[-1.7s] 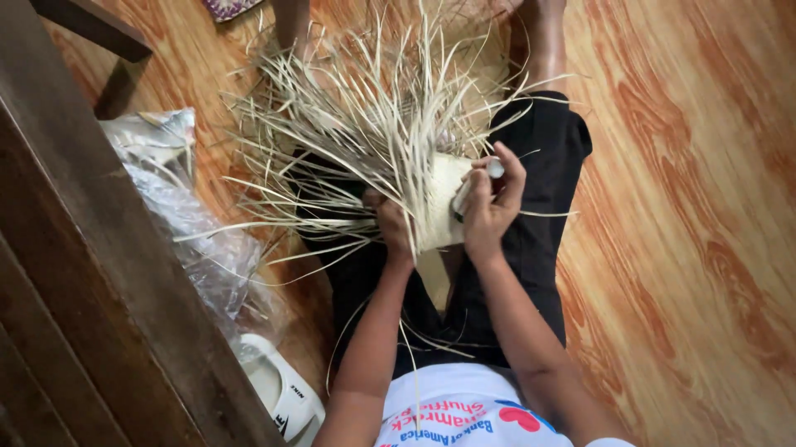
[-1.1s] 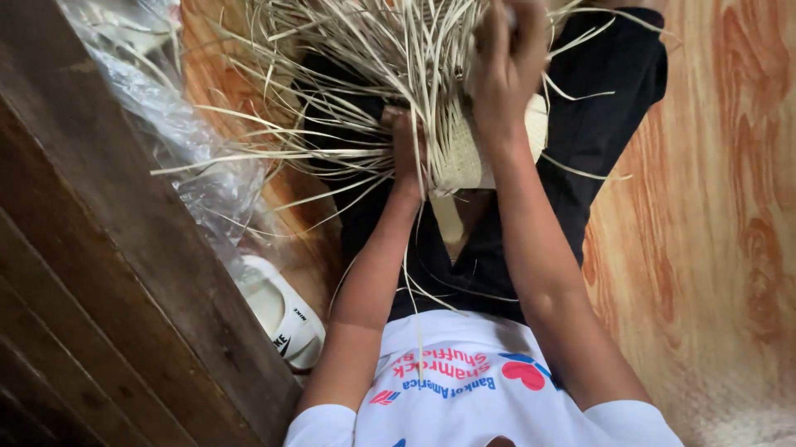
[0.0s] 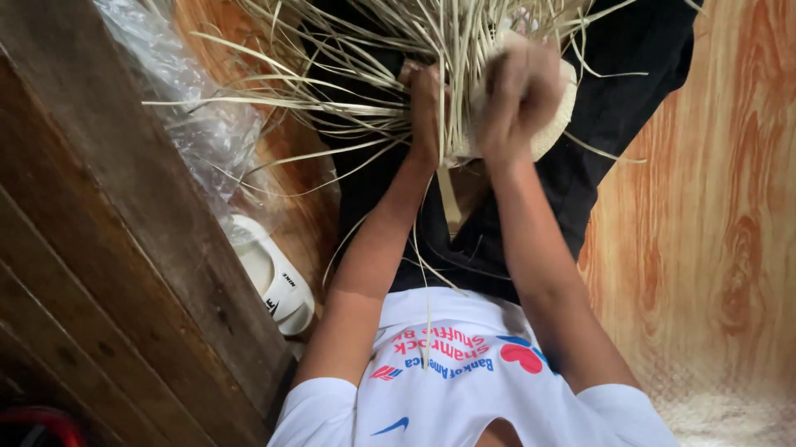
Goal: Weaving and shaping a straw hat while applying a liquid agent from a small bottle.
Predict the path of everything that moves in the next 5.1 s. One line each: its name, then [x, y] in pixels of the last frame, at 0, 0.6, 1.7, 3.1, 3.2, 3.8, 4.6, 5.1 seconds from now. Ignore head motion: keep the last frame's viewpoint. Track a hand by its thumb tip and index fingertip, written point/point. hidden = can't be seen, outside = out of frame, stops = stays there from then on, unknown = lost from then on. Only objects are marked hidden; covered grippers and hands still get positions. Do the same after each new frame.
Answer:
partly woven straw hat: [479, 102] [478, 96] [482, 119] [482, 100] [483, 106] [487, 118] [509, 139] [536, 94]
small dark bottle with white cap and label: [516, 75] [540, 63] [535, 27] [545, 100] [521, 135] [573, 185] [572, 209] [579, 171]
left hand: [438, 76]/[449, 83] [431, 80]/[442, 88] [432, 94]/[438, 102] [434, 91]/[440, 102] [434, 90]/[440, 101] [432, 107]/[422, 105] [451, 155]/[452, 163] [470, 114]/[473, 117]
right hand: [508, 81]/[495, 86] [586, 45]/[588, 28] [529, 12]/[533, 3] [570, 75]/[580, 67] [553, 104]/[558, 101] [578, 140]/[575, 122] [559, 189]/[565, 147] [569, 153]/[593, 98]

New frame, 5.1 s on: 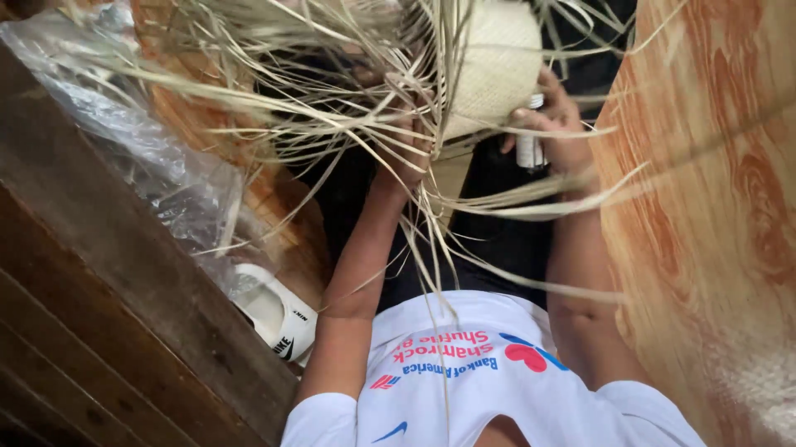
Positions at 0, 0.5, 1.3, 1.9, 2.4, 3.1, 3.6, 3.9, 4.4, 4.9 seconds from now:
partly woven straw hat: [470, 72] [459, 113] [456, 120] [461, 106] [454, 99] [454, 93] [443, 98] [434, 102] stops
small dark bottle with white cap and label: [531, 137] [532, 161] [531, 161] [536, 155] [479, 145] [464, 143] [464, 134] [473, 143] stops
left hand: [414, 106]/[418, 108] [421, 132]/[426, 128] [483, 243]/[488, 227] [373, 17]/[368, 49] [374, 157]/[380, 156] [400, 149]/[400, 125] [400, 152]/[400, 125] [404, 143]/[399, 113] [413, 142]/[396, 110] [399, 137]/[410, 139]
right hand: [517, 121]/[527, 63] [506, 132]/[512, 99] [511, 139]/[514, 106] [515, 136]/[519, 101] [456, 142]/[462, 120] [437, 154]/[447, 118] [442, 141]/[445, 111] [449, 124]/[457, 112] [455, 117]/[469, 102] [455, 115]/[469, 105]

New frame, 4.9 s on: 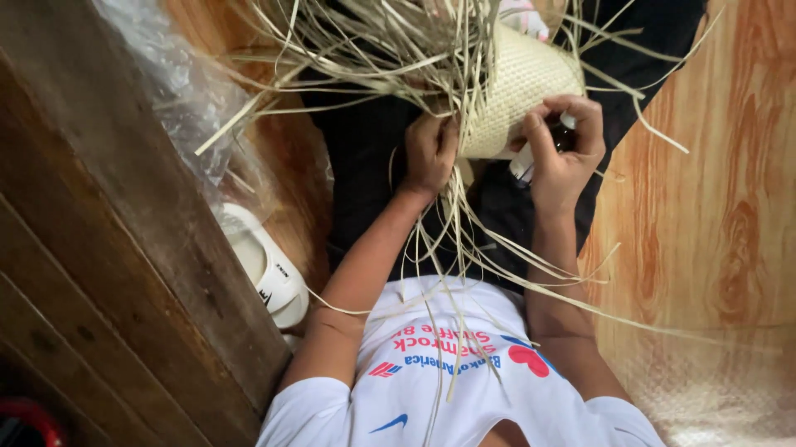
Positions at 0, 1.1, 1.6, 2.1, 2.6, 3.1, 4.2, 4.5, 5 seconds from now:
partly woven straw hat: [504, 89] [491, 107] [509, 118] [482, 114] [497, 117] [508, 104] [538, 110] [540, 105] [521, 94]
small dark bottle with white cap and label: [547, 143] [542, 95] [496, 61] [514, 67] [532, 73] [595, 182] [581, 194] [578, 188] [565, 172]
left hand: [454, 121]/[463, 126] [452, 120]/[446, 140] [448, 119]/[446, 138] [444, 123]/[449, 135] [447, 119]/[455, 127] [435, 107]/[443, 105] [466, 73]/[451, 72] [481, 67]/[468, 63] [447, 73]/[445, 65]
right hand: [530, 110]/[550, 102] [559, 55]/[561, 53] [481, 36]/[487, 29] outside [514, 49]/[513, 48] [602, 145]/[603, 141] [574, 167]/[590, 137] [576, 161]/[592, 134] [564, 146]/[575, 124]

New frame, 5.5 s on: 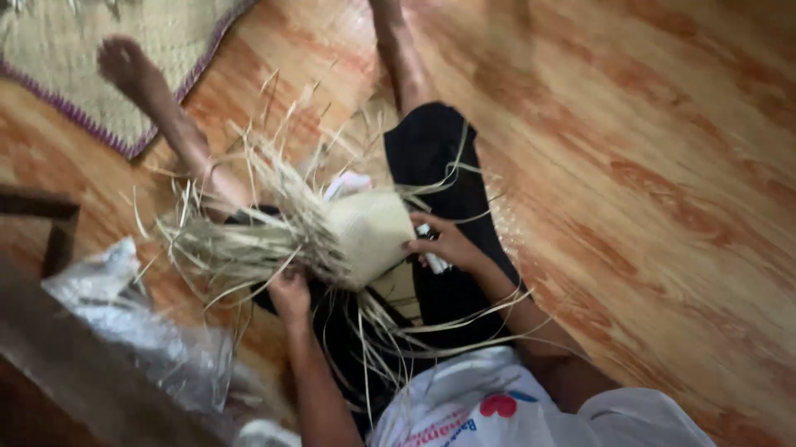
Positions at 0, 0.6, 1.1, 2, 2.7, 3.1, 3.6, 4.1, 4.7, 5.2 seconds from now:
partly woven straw hat: [358, 236] [362, 226] [356, 242] [357, 242] [343, 231] [346, 223] [349, 228] [335, 240] [356, 237] [357, 241]
small dark bottle with white cap and label: [433, 251] [370, 248] [326, 220] [396, 249] [418, 241] [413, 249] [409, 244] [368, 254] [320, 223] [332, 202]
left hand: [304, 269]/[301, 259] [315, 257]/[308, 239] [313, 266]/[311, 251] [308, 269]/[312, 262] [292, 262]/[284, 242] [285, 294]/[281, 288] [289, 251]/[287, 247] [292, 238]/[265, 241] [305, 232]/[300, 240] [309, 238]/[304, 247]
right hand: [411, 246]/[409, 218] [372, 234]/[385, 222] [318, 200]/[318, 196] [388, 226]/[391, 226] [397, 223]/[399, 216] [389, 248]/[384, 209] [386, 234]/[385, 217] [380, 236]/[381, 228] [321, 204]/[321, 208] [333, 173]/[336, 177]

